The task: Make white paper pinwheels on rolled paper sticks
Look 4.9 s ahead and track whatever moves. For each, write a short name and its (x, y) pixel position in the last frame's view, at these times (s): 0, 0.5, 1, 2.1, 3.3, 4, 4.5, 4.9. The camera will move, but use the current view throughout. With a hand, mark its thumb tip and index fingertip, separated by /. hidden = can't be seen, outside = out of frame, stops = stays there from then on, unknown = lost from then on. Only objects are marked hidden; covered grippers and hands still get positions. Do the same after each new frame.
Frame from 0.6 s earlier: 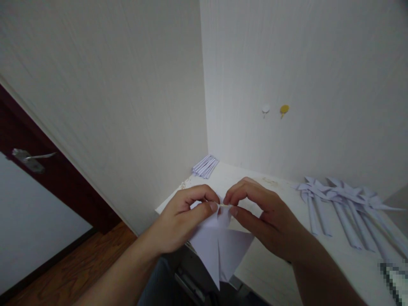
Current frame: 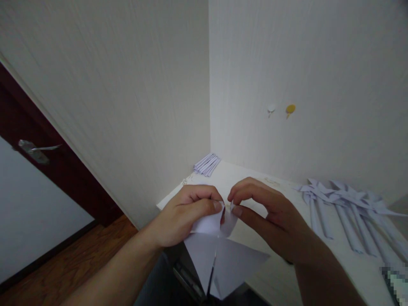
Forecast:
white paper pinwheel head: (218, 245) (215, 232) (215, 239) (208, 236) (213, 222) (217, 220) (213, 202) (212, 212)
left hand: (224, 205)/(223, 221) (229, 209)/(225, 225) (224, 203)/(216, 203) (216, 204)/(219, 203) (216, 201)/(220, 201) (219, 202)/(226, 199) (203, 187)/(199, 175) (208, 189)/(210, 189)
right hand: (234, 209)/(233, 210) (231, 211)/(231, 215) (231, 208)/(230, 214) (232, 207)/(231, 211) (228, 203)/(228, 208) (230, 203)/(231, 208) (236, 192)/(236, 198) (228, 210)/(229, 216)

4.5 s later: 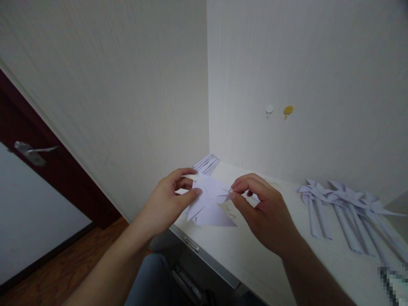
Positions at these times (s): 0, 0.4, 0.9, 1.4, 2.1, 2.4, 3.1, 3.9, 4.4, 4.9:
white paper pinwheel head: (210, 202) (209, 213) (210, 211) (212, 215) (211, 220) (212, 221) (212, 230) (213, 230) (211, 230) (209, 231)
left hand: (200, 188)/(197, 175) (205, 190)/(208, 190) (206, 189)/(210, 187) (213, 196)/(220, 196) (213, 195)/(216, 200) (214, 197)/(216, 204) (215, 200)/(210, 211) (216, 204)/(212, 215) (215, 203)/(210, 213) (216, 202)/(209, 212)
right hand: (233, 192)/(233, 198) (226, 210)/(226, 216) (230, 199)/(231, 205) (230, 201)/(230, 205) (232, 204)/(231, 205) (230, 203)/(228, 204) (228, 211)/(225, 212) stops

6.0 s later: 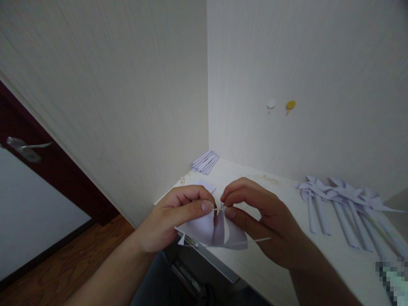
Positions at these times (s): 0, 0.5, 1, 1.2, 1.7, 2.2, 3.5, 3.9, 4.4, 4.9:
white paper pinwheel head: (215, 229) (215, 234) (213, 234) (211, 234) (209, 237) (210, 216) (216, 190) (215, 191) (212, 193) (210, 202)
left hand: (214, 203)/(211, 216) (219, 206)/(213, 216) (218, 208)/(212, 217) (218, 210)/(214, 220) (218, 214)/(216, 218) (204, 180)/(206, 184) (209, 190)/(196, 180) (210, 190)/(196, 181) (204, 188)/(210, 188) (210, 193)/(216, 194)
right hand: (227, 211)/(223, 214) (228, 211)/(225, 216) (227, 214)/(224, 217) (225, 217)/(222, 219) (223, 220)/(222, 222) (227, 206)/(227, 210) (239, 186)/(240, 192) (239, 185)/(240, 191) (227, 196)/(226, 198) (230, 198)/(226, 199)

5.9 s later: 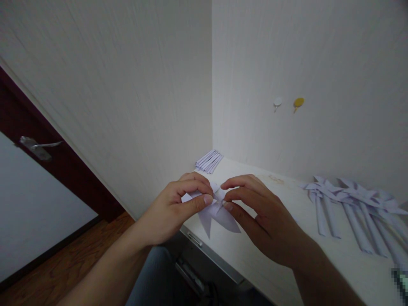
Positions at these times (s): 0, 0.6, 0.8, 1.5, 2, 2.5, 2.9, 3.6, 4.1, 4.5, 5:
white paper pinwheel head: (214, 211) (218, 215) (218, 215) (219, 221) (220, 223) (219, 224) (219, 223) (210, 203) (218, 191) (214, 188) (214, 188)
left hand: (213, 196)/(217, 204) (220, 199)/(218, 210) (218, 199)/(216, 209) (215, 200)/(215, 211) (215, 203)/(215, 214) (216, 204)/(217, 213) (219, 203)/(217, 212) (179, 180)/(181, 172) (211, 196)/(215, 194) (203, 191)/(217, 186) (205, 188)/(209, 189)
right hand: (230, 204)/(224, 206) (230, 205)/(225, 206) (231, 206)/(225, 207) (230, 208)/(226, 210) (229, 212)/(224, 213) (229, 213)/(225, 214) (226, 211)/(223, 212) (230, 199)/(227, 200) (238, 189)/(233, 189) (236, 190)/(232, 191) (233, 193)/(229, 195)

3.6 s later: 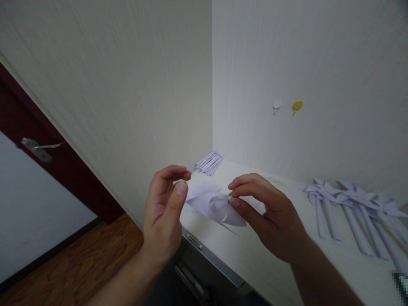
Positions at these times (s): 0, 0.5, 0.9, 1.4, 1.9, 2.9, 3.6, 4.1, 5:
white paper pinwheel head: (214, 204) (221, 192) (217, 190) (216, 189) (215, 193) (222, 194) (218, 196) (220, 202) (222, 209)
left hand: (183, 181)/(184, 173) (213, 198)/(217, 195) (205, 192)/(219, 188) (207, 189)/(211, 190) (209, 189)/(208, 194) (222, 199)/(217, 195) (216, 204)/(217, 201) (211, 208)/(218, 205) (215, 208)/(223, 212)
right hand: (233, 200)/(230, 202) (241, 190)/(236, 191) (239, 192)/(235, 193) (236, 195)/(232, 196) (230, 201)/(228, 206) (231, 202)/(233, 208) (230, 205)/(230, 212) (231, 207)/(229, 212) (228, 208)/(227, 217)

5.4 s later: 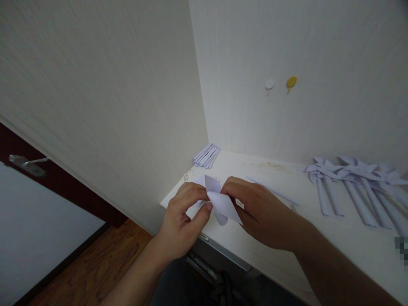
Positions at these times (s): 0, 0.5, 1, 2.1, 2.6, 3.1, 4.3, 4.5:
white paper pinwheel head: (219, 202) (218, 202) (214, 198) (215, 198) (209, 198) (212, 204) (212, 197) (207, 196)
left hand: (210, 203)/(220, 205) (211, 203)/(221, 206) (210, 203)/(221, 202) (213, 203)/(224, 202) (213, 200)/(219, 206) (219, 206)/(225, 210) (212, 203)/(216, 206) (209, 201)/(215, 202)
right hand: (225, 200)/(224, 209) (225, 201)/(225, 209) (224, 200)/(224, 206) (221, 200)/(227, 209) (219, 190)/(222, 188) (215, 201)/(220, 204) (219, 191)/(231, 204) (225, 184)/(232, 194)

